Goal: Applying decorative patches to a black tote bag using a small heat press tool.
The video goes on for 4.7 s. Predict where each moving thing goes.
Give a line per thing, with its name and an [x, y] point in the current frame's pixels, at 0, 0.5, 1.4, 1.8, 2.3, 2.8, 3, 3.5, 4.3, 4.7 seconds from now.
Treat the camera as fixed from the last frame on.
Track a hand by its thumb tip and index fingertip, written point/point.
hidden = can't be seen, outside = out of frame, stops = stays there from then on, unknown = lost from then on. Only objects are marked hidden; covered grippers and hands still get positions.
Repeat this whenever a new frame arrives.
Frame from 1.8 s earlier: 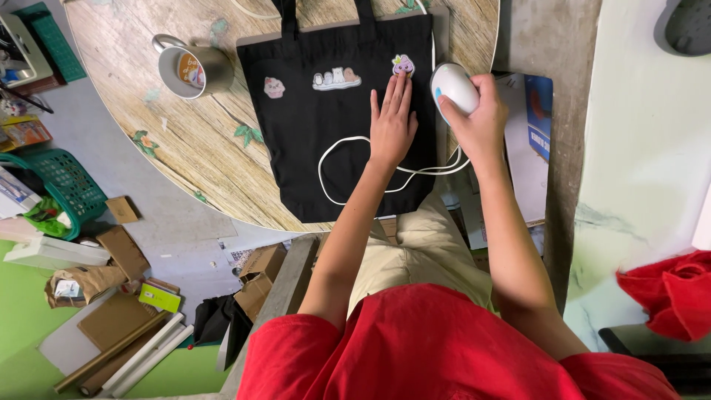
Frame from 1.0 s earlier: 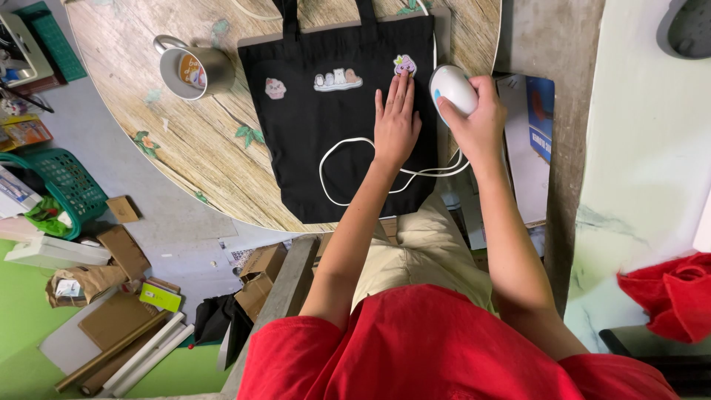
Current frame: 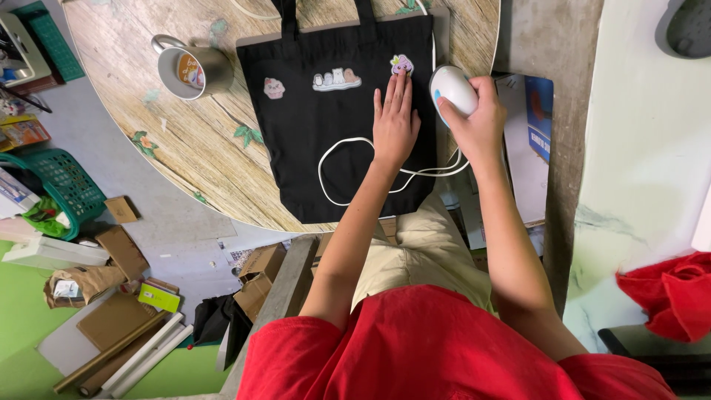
white and blue mini heat press: [452, 91] [450, 93] [454, 93] [453, 93] [450, 93] [412, 65] [414, 66] [421, 67] hidden hidden
left hand: [413, 113]/[407, 78] [414, 113]/[407, 78] [406, 112]/[399, 81] [400, 97]/[399, 64] [393, 101]/[390, 69] [384, 114]/[376, 89] [382, 113]/[373, 87] [419, 48]/[417, 22] [457, 74]/[455, 71] [451, 76]/[452, 70]
right hand: [441, 99]/[465, 87] [439, 99]/[465, 87] [441, 98]/[467, 87] [441, 98]/[467, 88] [440, 95]/[465, 85] [402, 54]/[426, 52] [404, 54]/[425, 53] [416, 48]/[435, 53] [452, 66]/[448, 65] [438, 60]/[427, 55]

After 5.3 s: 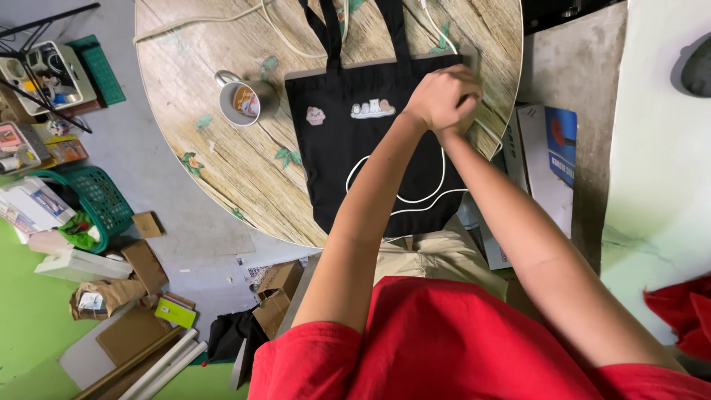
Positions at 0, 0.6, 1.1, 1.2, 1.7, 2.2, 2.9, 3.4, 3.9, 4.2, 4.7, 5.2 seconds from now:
right hand: [443, 90]/[444, 88] [444, 92]/[442, 90] [440, 100]/[439, 102] [440, 100]/[440, 104] [440, 101]/[441, 107] [444, 100]/[441, 94] [438, 99]/[432, 100] stops

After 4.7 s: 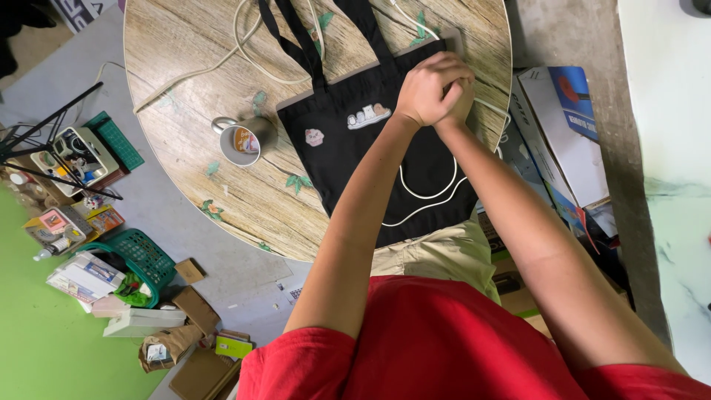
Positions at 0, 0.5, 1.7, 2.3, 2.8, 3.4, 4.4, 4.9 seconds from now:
right hand: [436, 78]/[439, 79] [436, 76]/[440, 75] [436, 76]/[441, 70] [431, 77]/[440, 71] [430, 76]/[436, 73] [421, 77]/[433, 71] [419, 82]/[425, 74] [420, 80]/[424, 79]

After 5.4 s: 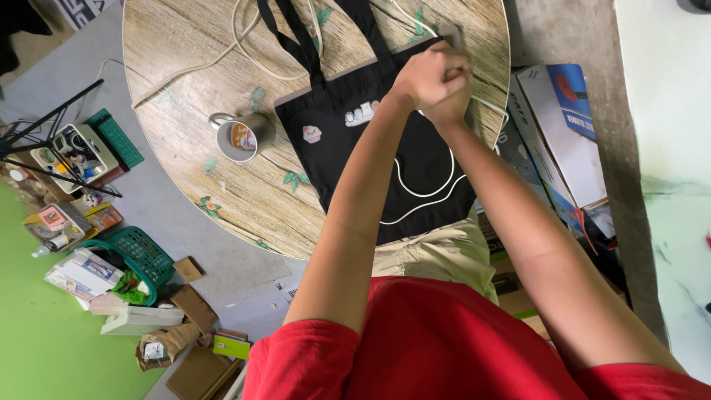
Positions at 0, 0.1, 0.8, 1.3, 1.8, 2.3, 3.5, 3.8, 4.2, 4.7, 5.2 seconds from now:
right hand: [420, 78]/[426, 80] [419, 79]/[427, 81] [415, 84]/[423, 80] [418, 82]/[426, 78] [425, 80]/[430, 79] [420, 79]/[427, 75] [420, 73]/[429, 63] [421, 72]/[431, 61] [421, 70]/[430, 58] stops

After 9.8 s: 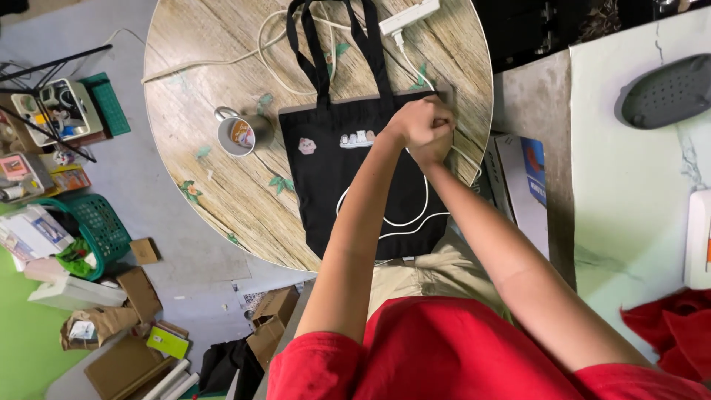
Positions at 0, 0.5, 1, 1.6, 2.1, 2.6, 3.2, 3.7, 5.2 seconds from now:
left hand: [446, 128]/[450, 125] [444, 123]/[448, 105] [452, 123]/[437, 87] [451, 124]/[450, 90] [450, 124]/[451, 103] [450, 121]/[450, 102] [449, 123]/[452, 114] [448, 121]/[449, 113] [449, 130]/[449, 127]
right hand: [415, 120]/[419, 121] [406, 118]/[422, 104] [404, 121]/[423, 107] [403, 122]/[422, 108] [408, 119]/[428, 108] [407, 119]/[426, 106] [410, 119]/[425, 111] [402, 123]/[425, 108] [410, 125]/[425, 114]

